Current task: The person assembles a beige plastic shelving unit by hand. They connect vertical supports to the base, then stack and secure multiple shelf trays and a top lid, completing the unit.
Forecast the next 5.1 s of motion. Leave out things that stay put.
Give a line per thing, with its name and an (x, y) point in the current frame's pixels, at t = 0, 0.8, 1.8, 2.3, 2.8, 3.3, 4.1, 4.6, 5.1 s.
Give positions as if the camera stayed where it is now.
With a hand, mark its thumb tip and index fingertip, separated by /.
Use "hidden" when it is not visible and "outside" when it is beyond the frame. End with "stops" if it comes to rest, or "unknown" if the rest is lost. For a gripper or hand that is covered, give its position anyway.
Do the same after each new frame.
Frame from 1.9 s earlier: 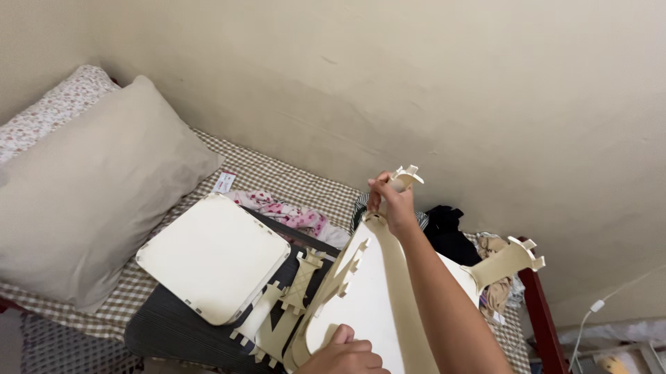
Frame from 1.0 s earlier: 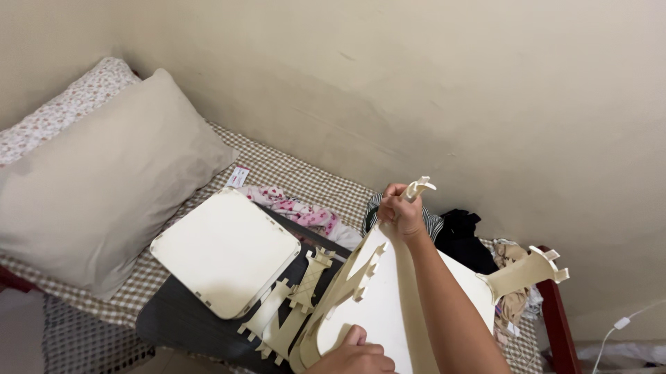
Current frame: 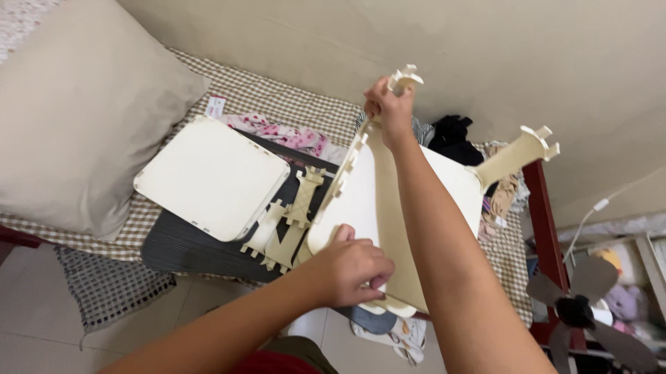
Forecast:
beige curved corner support: (393, 93) (406, 107) stops
beige lattice-patterned side support: (304, 196) (304, 196) (320, 201) (327, 192) (299, 199) (426, 271) (562, 272) (549, 265) (546, 268)
left hand: (376, 295)/(372, 286) (286, 209)/(277, 206) (310, 239)/(298, 216) (325, 218)/(308, 207) (296, 217)/(296, 220) (375, 298)/(387, 292) (425, 308)/(434, 306) (416, 306)/(429, 314) (414, 297)/(427, 306)
right hand: (371, 90)/(379, 97) (390, 243)/(410, 215) (445, 310)/(463, 300) (455, 307)/(471, 295) (461, 296)/(479, 282) (434, 288)/(447, 240) (578, 246)/(553, 261) (543, 251)/(516, 266) (545, 243)/(524, 261)

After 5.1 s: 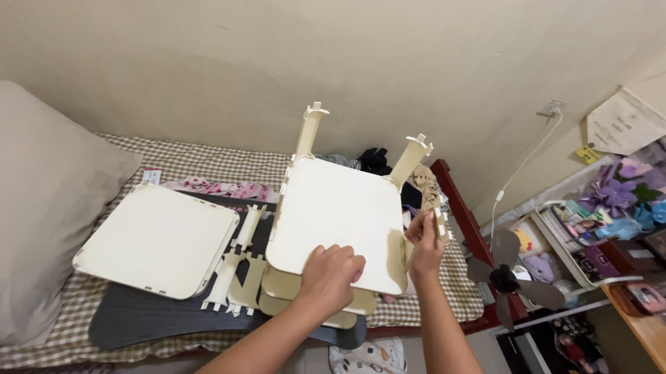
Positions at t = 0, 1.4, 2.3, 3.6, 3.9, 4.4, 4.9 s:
cream square shelf panel: (158, 240) (171, 251) (175, 236) (449, 201) (439, 204) (436, 212) (430, 208)
left hand: (342, 279)/(352, 281) (144, 274)/(128, 253) (101, 240)/(112, 245) (319, 266)/(325, 213) (318, 271)/(329, 234) (348, 189)/(366, 204) (359, 197)/(369, 200)
right hand: (429, 214)/(419, 231) (232, 345)/(234, 324) (200, 280)/(224, 265) (432, 246)/(440, 235) (427, 250)/(425, 237) (429, 257)/(428, 244) (425, 255)/(418, 243)

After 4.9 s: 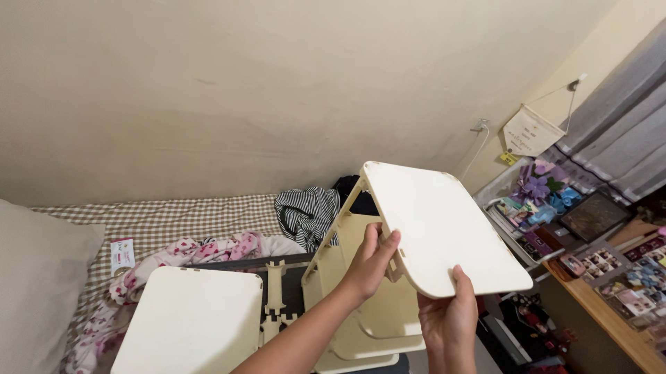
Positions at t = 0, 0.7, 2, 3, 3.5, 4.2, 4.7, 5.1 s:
beige curved corner support: (354, 194) (354, 194) (351, 187) (354, 177) (352, 178) (353, 184) (352, 195) (352, 195)
cream square shelf panel: (444, 226) (442, 222) (438, 228) (431, 228) (431, 230) (438, 240) (439, 237) (441, 227)
left hand: (394, 232)/(395, 232) (382, 218)/(398, 228) (362, 209)/(358, 203) (360, 189)/(364, 179) (361, 190)/(364, 183) (360, 192)/(362, 178) (344, 227)/(339, 194) (387, 292)/(386, 245)
right hand: (461, 269)/(446, 259) (419, 278)/(404, 248) (387, 195)/(382, 174) (362, 157)/(364, 159) (360, 159)/(360, 161) (359, 162)/(357, 167) (372, 184)/(369, 166) (404, 228)/(390, 213)

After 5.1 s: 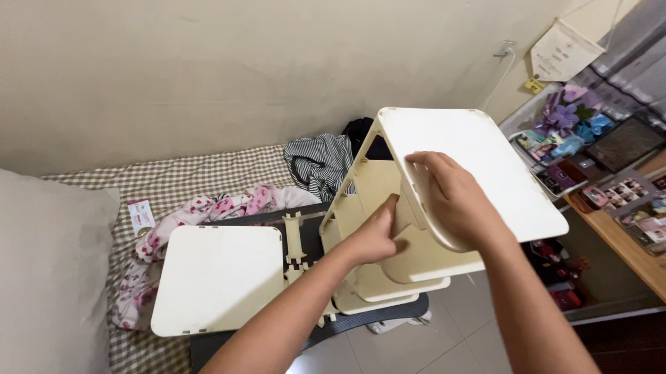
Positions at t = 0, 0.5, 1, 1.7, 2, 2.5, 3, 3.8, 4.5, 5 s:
beige lattice-patterned side support: hidden hidden hidden hidden hidden hidden (472, 204) (462, 195) (471, 187) (468, 188)
cream square shelf panel: (470, 175) (466, 177) (451, 164) (446, 153) (438, 149) (465, 157) (483, 151) (483, 133) (482, 125) (478, 125)
left hand: (406, 247)/(404, 197) (393, 236)/(400, 207) (375, 157)/(371, 138) (535, 208)/(530, 186) (527, 212)/(517, 188) (560, 224)/(545, 197) (518, 233)/(513, 235) (493, 172)/(475, 175) stops
right hand: (427, 177)/(411, 160) (421, 183)/(408, 163) (511, 170)/(503, 139) (471, 191)/(445, 180) (455, 193)/(430, 184) (480, 221)/(447, 197) (484, 212)/(465, 212) (443, 191)/(418, 194) (455, 160)/(439, 193) (452, 161)/(435, 190)

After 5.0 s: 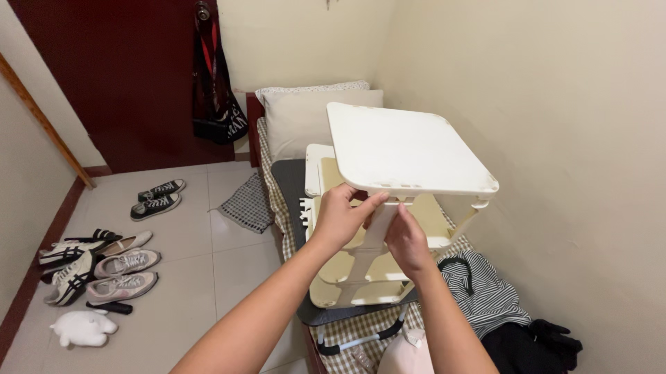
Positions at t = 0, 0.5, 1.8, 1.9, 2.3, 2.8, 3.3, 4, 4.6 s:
beige lattice-patterned side support: (379, 222) (387, 231) (385, 236) (385, 235) (385, 238) (389, 232) (391, 230) (411, 228) (411, 228)
cream square shelf panel: (408, 149) (407, 152) (407, 157) (408, 156) (405, 158) (407, 157) (400, 162) (392, 155) (394, 157)
left hand: (383, 197)/(377, 201) (373, 195)/(375, 196) (377, 202)/(378, 206) (379, 203)/(378, 208) (376, 207)/(376, 208) (384, 199)/(382, 195) (374, 201)/(377, 199) (472, 204)/(488, 194) (469, 207)/(479, 201)
right hand: (402, 204)/(374, 202) (388, 215)/(378, 205) (388, 218)/(377, 211) (386, 218)/(377, 210) (389, 220)/(378, 214) (409, 189)/(389, 185) (400, 197)/(382, 191) (489, 197)/(460, 192) (490, 186)/(475, 183)

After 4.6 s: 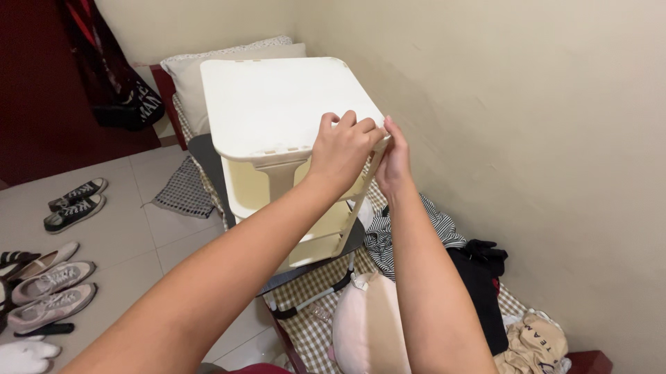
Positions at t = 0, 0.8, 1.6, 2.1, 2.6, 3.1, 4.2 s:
beige lattice-patterned side support: (281, 180) (281, 180) (286, 164) (293, 163) (285, 154) (290, 168) hidden
cream square shelf panel: (286, 105) (289, 96) (294, 95) (293, 92) (295, 95) (277, 98) (277, 98)
left hand: (367, 144)/(375, 136) (268, 128)/(216, 138) (264, 128)/(281, 147) (281, 128)/(287, 152) (272, 130)/(290, 148) (246, 145)/(262, 151) (159, 152)/(158, 137)
right hand: (390, 119)/(378, 120) (382, 114)/(376, 114) (381, 113)/(376, 109) (307, 134)/(293, 140) (292, 133)/(279, 137) (303, 192)/(317, 187) (218, 173)/(231, 163)

